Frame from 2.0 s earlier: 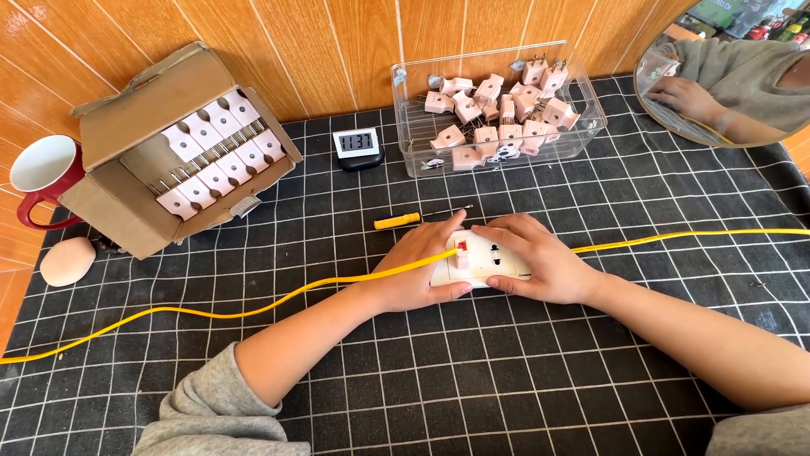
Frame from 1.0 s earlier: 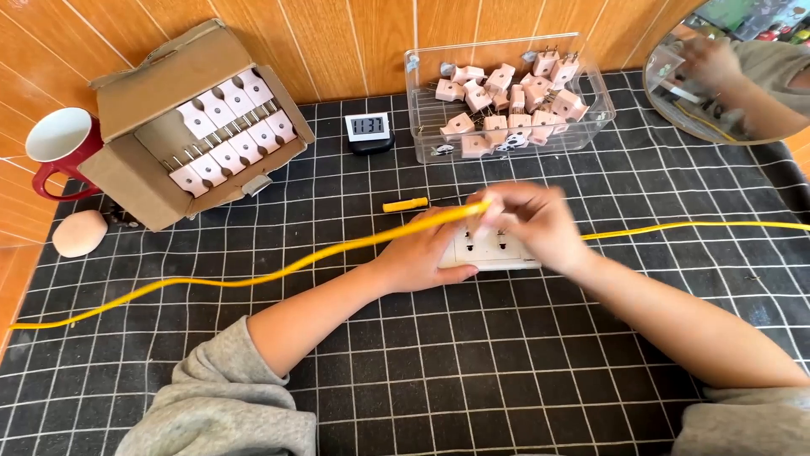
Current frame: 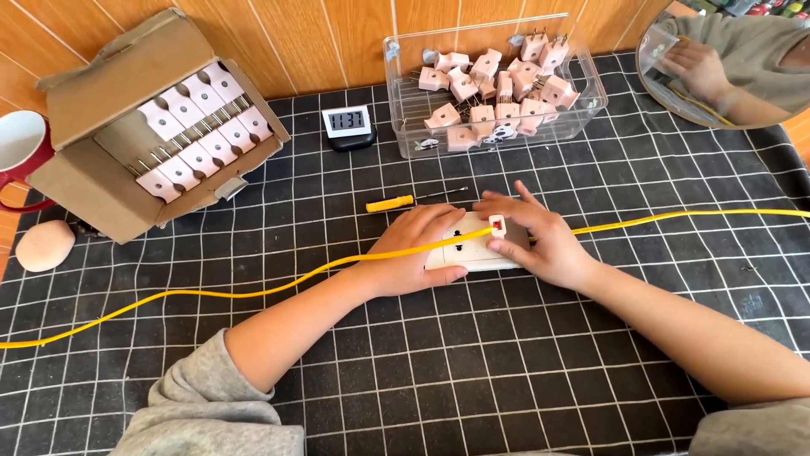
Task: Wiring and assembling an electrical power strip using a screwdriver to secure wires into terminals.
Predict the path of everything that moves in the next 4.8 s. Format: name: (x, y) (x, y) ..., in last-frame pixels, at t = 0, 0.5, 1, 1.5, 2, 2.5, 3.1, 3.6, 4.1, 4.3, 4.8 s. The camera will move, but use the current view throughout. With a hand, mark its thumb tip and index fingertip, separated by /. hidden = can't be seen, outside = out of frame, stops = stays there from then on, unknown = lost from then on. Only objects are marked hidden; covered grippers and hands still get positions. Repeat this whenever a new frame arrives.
right hand: (485, 249)/(482, 219) (486, 270)/(480, 192) (488, 273)/(482, 206) (489, 276)/(481, 208) (488, 275)/(481, 205) (489, 274)/(483, 201) (488, 276)/(480, 209) (487, 275)/(481, 211) (488, 274)/(480, 209) (490, 274)/(484, 196) (489, 275)/(485, 193)

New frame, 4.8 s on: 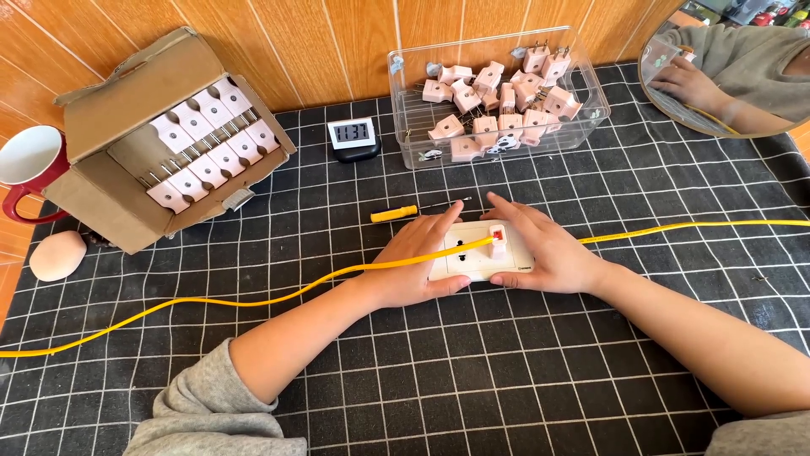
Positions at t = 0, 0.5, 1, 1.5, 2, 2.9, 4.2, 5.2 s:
right hand: (493, 284)/(489, 203) (492, 285)/(487, 202) (493, 284)/(487, 203) (492, 286)/(484, 209) (492, 284)/(485, 214) (493, 285)/(486, 213) (492, 284)/(483, 220) (491, 285)/(483, 221)

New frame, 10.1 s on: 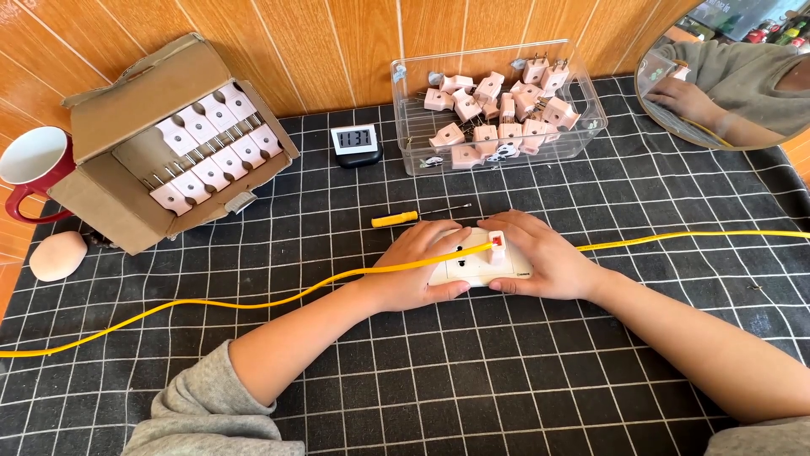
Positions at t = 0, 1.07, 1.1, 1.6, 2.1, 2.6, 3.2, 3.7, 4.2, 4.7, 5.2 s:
pink plug with yellow cable: (496, 246) (496, 246) (496, 246) (496, 246) (496, 246) (496, 246) (496, 246) (496, 246) (496, 246) (496, 246) (483, 271)
white power strip with yellow cable: (478, 258) (479, 258) (479, 258) (479, 258) (479, 258) (478, 258) (479, 258) (478, 258) (478, 258) (476, 263) (471, 273)
left hand: (463, 291)/(472, 227) (463, 291)/(473, 229) (463, 290)/(473, 229) (463, 292)/(472, 228) (463, 291)/(472, 229) (463, 291)/(473, 230) (463, 291)/(472, 228) (462, 291)/(472, 228) (463, 291)/(473, 230) (464, 298)/(474, 261) (470, 315)/(500, 287)
right hand: (491, 291)/(483, 225) (490, 290)/(483, 228) (490, 289)/(483, 228) (491, 290)/(482, 226) (489, 290)/(482, 228) (490, 290)/(483, 231) (491, 290)/(483, 231) (490, 289)/(482, 232) (491, 291)/(483, 232) (490, 301)/(484, 222) (480, 309)/(476, 237)

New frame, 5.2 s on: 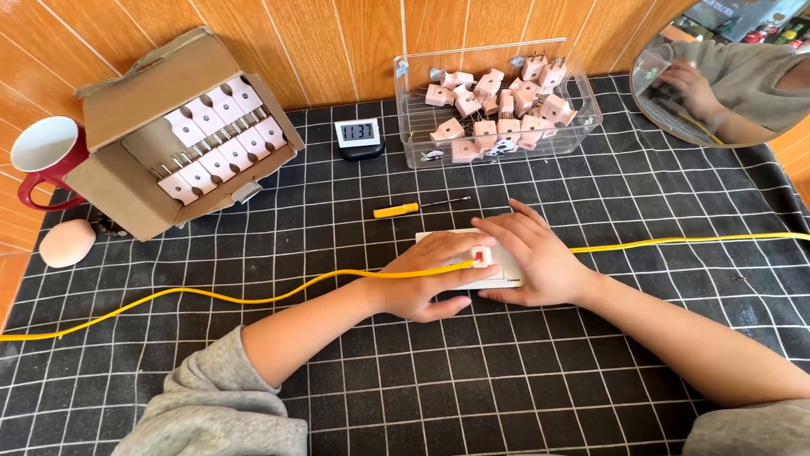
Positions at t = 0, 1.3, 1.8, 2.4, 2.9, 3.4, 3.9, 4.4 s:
pink plug with yellow cable: (481, 257) (464, 246) stops
left hand: (469, 299)/(498, 272) (457, 267)/(475, 261) (457, 277)/(449, 258) (453, 289)/(460, 219) stops
right hand: (478, 295)/(475, 226) (487, 294)/(477, 236) (487, 289)/(478, 232) (487, 290)/(479, 217) stops

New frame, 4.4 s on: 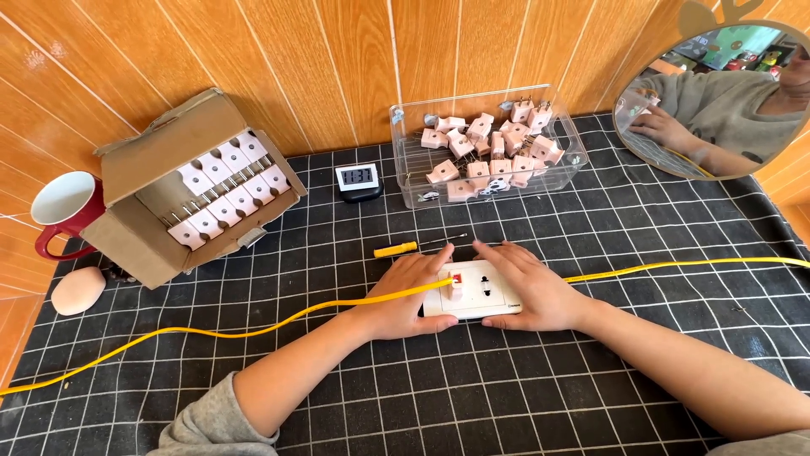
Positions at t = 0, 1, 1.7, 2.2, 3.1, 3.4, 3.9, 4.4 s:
pink plug with yellow cable: (456, 285) (456, 285) (456, 285) (456, 285) (456, 285) (452, 290) (449, 292) (445, 263)
white power strip with yellow cable: (472, 289) (470, 287) (470, 290) (470, 290) (470, 290) (469, 296) (485, 319) (615, 244)
left hand: (451, 324)/(457, 254) (452, 325)/(459, 258) (452, 324)/(459, 256) (452, 324)/(458, 253) (452, 324)/(459, 259) (456, 310)/(460, 274) (437, 290)/(447, 277) (439, 274)/(447, 245)
right hand: (485, 327)/(475, 250) (485, 325)/(469, 263) (485, 325)/(473, 256) (484, 326)/(472, 254) (484, 325)/(472, 262) (478, 329)/(472, 266) (493, 353)/(489, 282) (613, 270)/(641, 223)

